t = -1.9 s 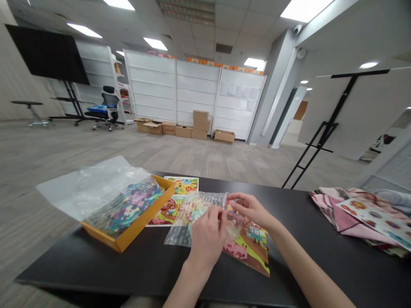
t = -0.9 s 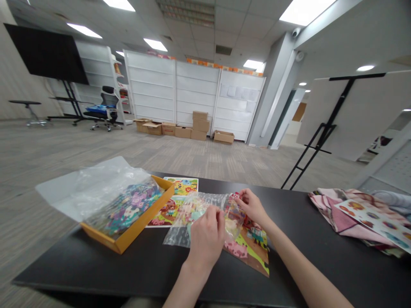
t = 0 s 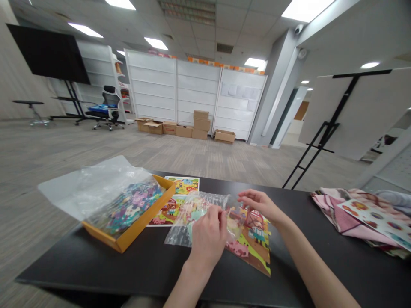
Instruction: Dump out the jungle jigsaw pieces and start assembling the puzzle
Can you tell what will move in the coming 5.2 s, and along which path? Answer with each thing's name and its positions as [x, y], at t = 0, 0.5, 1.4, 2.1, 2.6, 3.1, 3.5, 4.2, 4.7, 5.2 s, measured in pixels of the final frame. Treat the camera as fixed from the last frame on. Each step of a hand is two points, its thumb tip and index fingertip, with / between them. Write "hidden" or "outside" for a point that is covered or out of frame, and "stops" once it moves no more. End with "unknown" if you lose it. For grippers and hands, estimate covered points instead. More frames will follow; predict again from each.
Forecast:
clear bag of pastel puzzle pieces: [195, 215] [202, 219] [203, 220] [202, 218] [202, 218] [197, 216] [201, 220] [198, 216] stops
left hand: [221, 213]/[222, 217] [228, 233]/[228, 233] [229, 232]/[228, 232] [232, 239]/[229, 234] [228, 230]/[229, 231] [228, 217]/[229, 221] [230, 231]/[232, 233] [227, 216]/[228, 220] [222, 212]/[223, 216] [219, 211]/[220, 212]
right hand: [241, 199]/[237, 197] [245, 218]/[251, 211] [252, 204]/[258, 207] [257, 229]/[262, 223] [255, 213]/[260, 215] [227, 213]/[225, 207] [260, 225]/[261, 215] [238, 210]/[243, 215] [247, 212]/[250, 211] [245, 239]/[244, 218]

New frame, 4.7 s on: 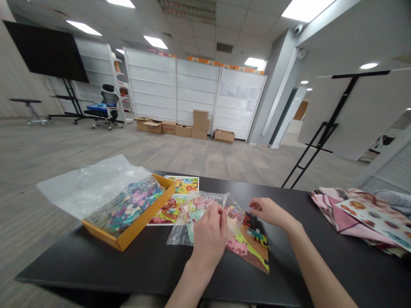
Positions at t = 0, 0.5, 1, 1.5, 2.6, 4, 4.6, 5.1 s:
partly assembled farm jigsaw: [249, 244] [249, 245] [258, 229] [260, 227] [260, 228] [261, 232] stops
left hand: [222, 211]/[223, 215] [218, 210]/[220, 212] [221, 211]/[222, 214] [221, 212]/[222, 216] [225, 216]/[225, 221] [230, 216]/[227, 223] [228, 224]/[226, 220] [227, 233]/[229, 236]
right hand: [246, 211]/[250, 210] [244, 238]/[243, 217] [255, 217]/[254, 207] [255, 210]/[258, 208] [257, 205]/[258, 204] [238, 203]/[235, 207] [247, 201]/[245, 195] [249, 199]/[250, 197]

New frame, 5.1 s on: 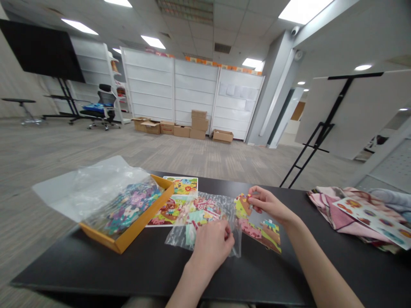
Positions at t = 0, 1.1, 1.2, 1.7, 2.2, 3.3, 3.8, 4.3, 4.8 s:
partly assembled farm jigsaw: [260, 231] [260, 233] [260, 235] [261, 238] [263, 241] [263, 241] [263, 241] [263, 241] [266, 237]
left hand: [227, 233]/[229, 236] [224, 217]/[225, 219] [224, 217]/[226, 220] [223, 217]/[224, 219] [224, 221]/[225, 214] [231, 217]/[231, 221] [224, 222]/[227, 224] [226, 217]/[228, 219] [224, 215]/[225, 217]
right hand: [248, 199]/[249, 197] [243, 210]/[249, 207] [243, 211]/[249, 206] [246, 211]/[247, 211] [253, 197]/[254, 196] [232, 206]/[235, 214] [239, 206]/[246, 214] [238, 210]/[237, 208] [250, 235]/[251, 220]

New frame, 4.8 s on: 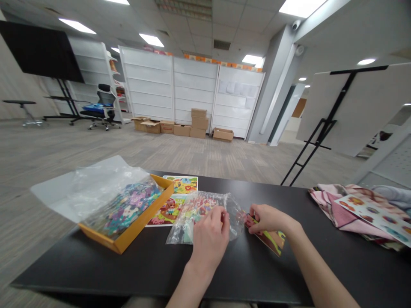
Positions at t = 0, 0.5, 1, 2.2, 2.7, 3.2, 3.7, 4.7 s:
partly assembled farm jigsaw: [266, 236] [262, 224] [260, 224] [260, 226] [259, 224] [259, 227] [259, 229] [260, 230]
right hand: [251, 233]/[252, 219] [244, 207]/[251, 202] [244, 204]/[251, 196] [252, 217]/[252, 207] [250, 211]/[255, 210] [253, 213]/[252, 211] [250, 206]/[249, 205] [252, 222]/[252, 214]

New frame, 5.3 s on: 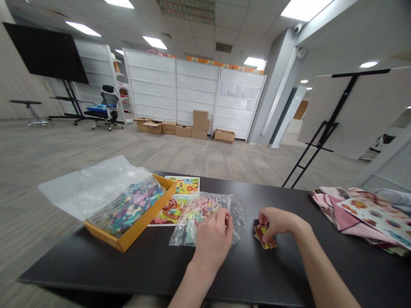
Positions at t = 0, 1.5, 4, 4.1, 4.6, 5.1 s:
clear bag of pastel puzzle pieces: [202, 216] [203, 215] [335, 204] stops
yellow puzzle box with white flap: [129, 213] [129, 213] [127, 210] [126, 211] [126, 211] [150, 214]
clear bag of blue-purple puzzle pieces: [129, 204] [129, 204] [129, 204] [129, 204] [128, 203] [149, 206]
left hand: [227, 217]/[229, 219] [224, 217]/[226, 217] [108, 213]/[92, 216] [115, 215]/[98, 210] [116, 219]/[98, 203] [128, 216]/[117, 192]
right hand: [268, 243]/[263, 226] [233, 215]/[244, 219] [294, 182]/[302, 183] [264, 184]/[269, 185] [167, 182]/[173, 186] [198, 193]/[202, 203]

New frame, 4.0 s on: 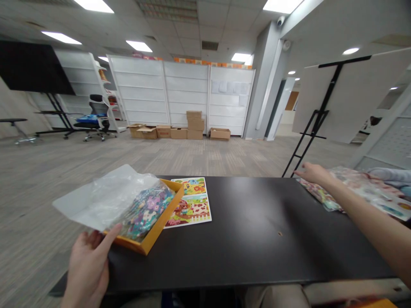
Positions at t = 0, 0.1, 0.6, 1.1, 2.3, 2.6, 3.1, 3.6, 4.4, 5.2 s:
yellow puzzle box with white flap: [143, 216] [142, 217] [140, 218] [163, 219] [295, 231] [306, 221] [331, 209] [336, 211] [340, 218] [340, 218]
clear bag of blue-purple puzzle pieces: [143, 209] [143, 209] [142, 209] [165, 209] [275, 211] [288, 203] [318, 195] [326, 194] [327, 188] [284, 178]
left hand: [125, 220]/[110, 226] [132, 221]/[115, 219] [135, 225]/[114, 212] [148, 220]/[131, 199] [252, 215]/[236, 195] [262, 229]/[250, 205] [254, 232]/[249, 213] [240, 222]/[239, 213] [222, 217]/[223, 209] [210, 228]/[209, 217]
right hand: [294, 171]/[302, 171] [267, 176]/[271, 177] [175, 184]/[181, 188] [207, 191]/[212, 201] [299, 233]/[302, 237] [312, 229]/[316, 233] [312, 217]/[318, 221] [327, 207]/[337, 207] [341, 193]/[340, 184] [301, 178]/[295, 162]

